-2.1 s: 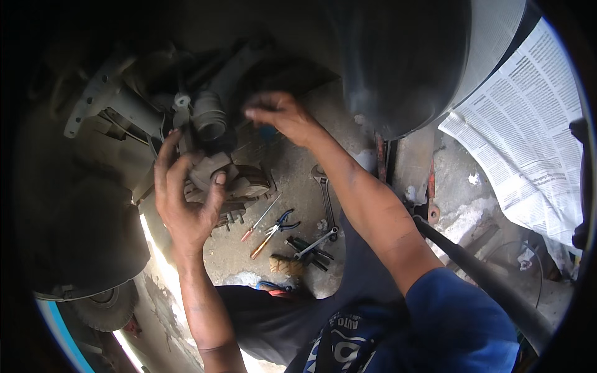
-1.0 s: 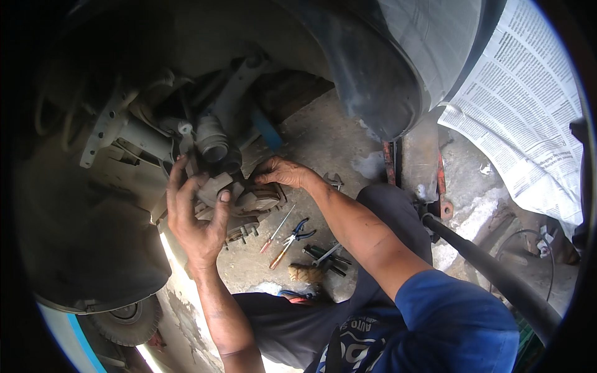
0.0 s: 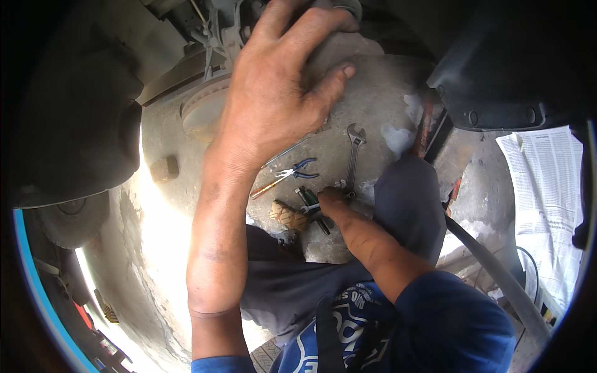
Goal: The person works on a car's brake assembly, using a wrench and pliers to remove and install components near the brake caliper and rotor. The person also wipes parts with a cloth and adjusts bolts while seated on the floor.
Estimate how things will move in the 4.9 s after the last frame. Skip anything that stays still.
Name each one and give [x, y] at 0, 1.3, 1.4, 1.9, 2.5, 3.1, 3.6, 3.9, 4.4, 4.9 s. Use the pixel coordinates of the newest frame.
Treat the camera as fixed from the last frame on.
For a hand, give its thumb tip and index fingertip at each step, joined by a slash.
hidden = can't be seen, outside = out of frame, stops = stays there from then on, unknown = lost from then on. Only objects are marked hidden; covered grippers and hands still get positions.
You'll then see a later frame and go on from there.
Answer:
grey metal brake caliper: [338, 47] [265, 51] [265, 50] [262, 50] [263, 49] [267, 47] [269, 47] [286, 46] [302, 42] [307, 45]
silver combination wrench: [319, 204] [389, 93] [388, 94] [374, 114] [390, 114] [379, 122] [354, 167] [356, 121] [373, 108] [370, 104]
left hand: [345, 72]/[348, 22] [336, 70]/[333, 25] [336, 69]/[333, 24] [333, 67]/[331, 23] [333, 66]/[333, 20] [331, 65]/[335, 19] [330, 63]/[333, 19] [330, 63]/[337, 20] [339, 65]/[343, 20] [344, 63]/[348, 15]
right hand: [324, 206]/[324, 202] [351, 100]/[345, 97] [350, 101]/[345, 97] [343, 115]/[336, 107] [374, 120]/[368, 111] [358, 122]/[352, 113] [337, 173]/[340, 166] [335, 121]/[339, 107] [350, 115]/[348, 108] [344, 111]/[343, 108]

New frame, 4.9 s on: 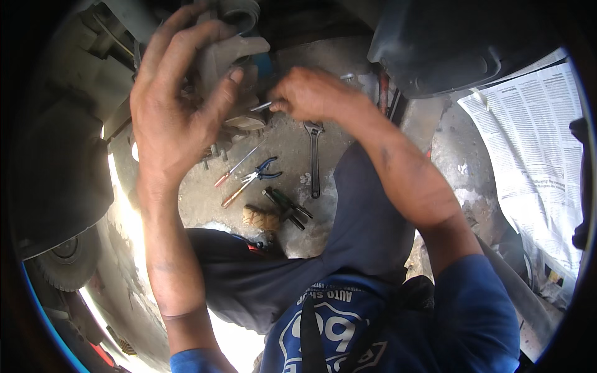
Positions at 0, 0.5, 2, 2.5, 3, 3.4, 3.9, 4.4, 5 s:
grey metal brake caliper: [229, 52] [228, 52] [239, 98] stops
silver combination wrench: [294, 96] [295, 108] [331, 120] [301, 160] [303, 167] [305, 174] [307, 181] stops
brown wrapping paper: [261, 218] [261, 218] [265, 222] [264, 211] [255, 186] [259, 181] [284, 201] [260, 205] [252, 198]
strip of orange-brown tape: hidden hidden hidden hidden [250, 189] [261, 180] [289, 157] [267, 162] [362, 240]
left hand: [232, 70]/[218, 23] [229, 76]/[213, 33] [262, 210]/[248, 215] [258, 210]/[258, 209] [230, 184]/[253, 172] [250, 178]/[262, 174] [282, 215]/[285, 203] [266, 215]/[265, 202] [264, 203]/[249, 203]
right hand: [277, 109]/[277, 105] [275, 126]/[276, 119] [325, 100]/[323, 93] [291, 173]/[283, 164] [257, 188]/[254, 182] [256, 178]/[259, 180] [270, 140]/[276, 146] [269, 155]/[275, 156] [363, 240]/[359, 235]

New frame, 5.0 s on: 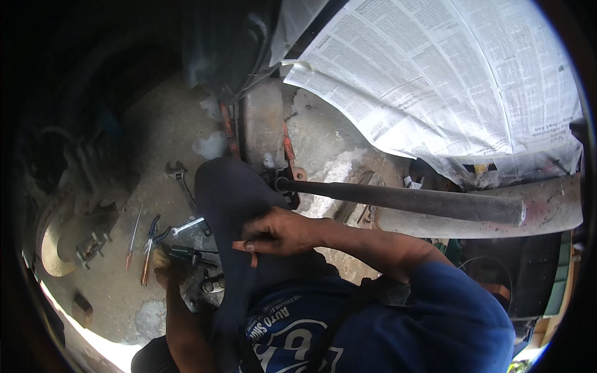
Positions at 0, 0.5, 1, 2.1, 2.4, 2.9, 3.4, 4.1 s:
brown wrapping paper: [164, 264] [160, 263] [159, 266] [149, 261] [164, 262] [167, 260] [162, 256] [154, 255]
left hand: [175, 263]/[164, 270] [172, 261]/[160, 269] [170, 270]/[165, 273] [194, 239]/[190, 238] [167, 272]/[163, 274] [165, 263]/[171, 259] [162, 252]/[161, 252] [182, 250]/[171, 254]
right hand: [250, 254]/[248, 251] [381, 220]/[384, 214] [378, 222]/[380, 222] [330, 222]/[332, 218] [328, 221]/[329, 217] [322, 217]/[323, 212] [318, 214]/[319, 209] [324, 206]/[325, 201]

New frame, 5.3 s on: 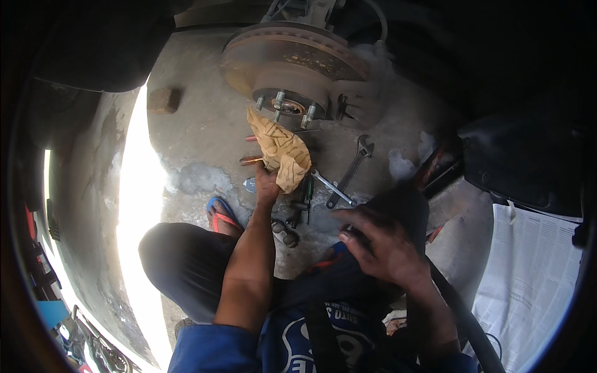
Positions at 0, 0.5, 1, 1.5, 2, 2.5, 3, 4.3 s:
brown wrapping paper: [283, 151] [299, 159] [305, 173] [311, 166] [204, 124] [195, 119] stops
grey-blue brake pad: hidden hidden hidden [325, 166] [316, 170] [367, 156] [379, 154] hidden
left hand: [283, 166]/[272, 161] [269, 153]/[285, 147] [294, 161]/[303, 153] [300, 172]/[297, 148] [219, 146]/[221, 146] [357, 144]/[345, 135] [345, 120]/[347, 118] [443, 44]/[455, 53]
right hand: [342, 239]/[334, 219] [314, 179]/[314, 172] [308, 195]/[312, 175] [310, 177]/[320, 161] [312, 177]/[307, 173] [359, 152]/[351, 156] [377, 149]/[370, 150] [473, 42]/[452, 30]

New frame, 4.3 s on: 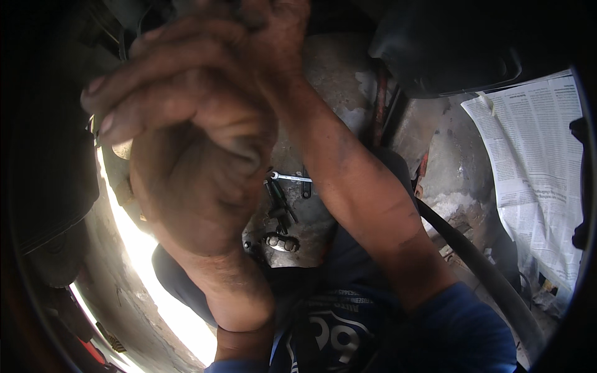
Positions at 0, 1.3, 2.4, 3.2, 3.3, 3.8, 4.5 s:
grey metal brake caliper: hidden [190, 45] [177, 60] [175, 62] stops
grey-blue brake pad: hidden [310, 69] [250, 55] [221, 73] [222, 73] [221, 78] [234, 48]
left hand: [162, 31]/[153, 38] [193, 28]/outside [186, 35]/outside [176, 35]/[172, 4] [176, 35]/[172, 4] [174, 23]/[169, 7] [173, 26]/[171, 5]
right hand: outside [318, 55]/[305, 50] [255, 67]/[260, 53] [222, 87]/[222, 80] [222, 86]/[222, 79] [227, 87]/[222, 74] [233, 59]/[230, 59]

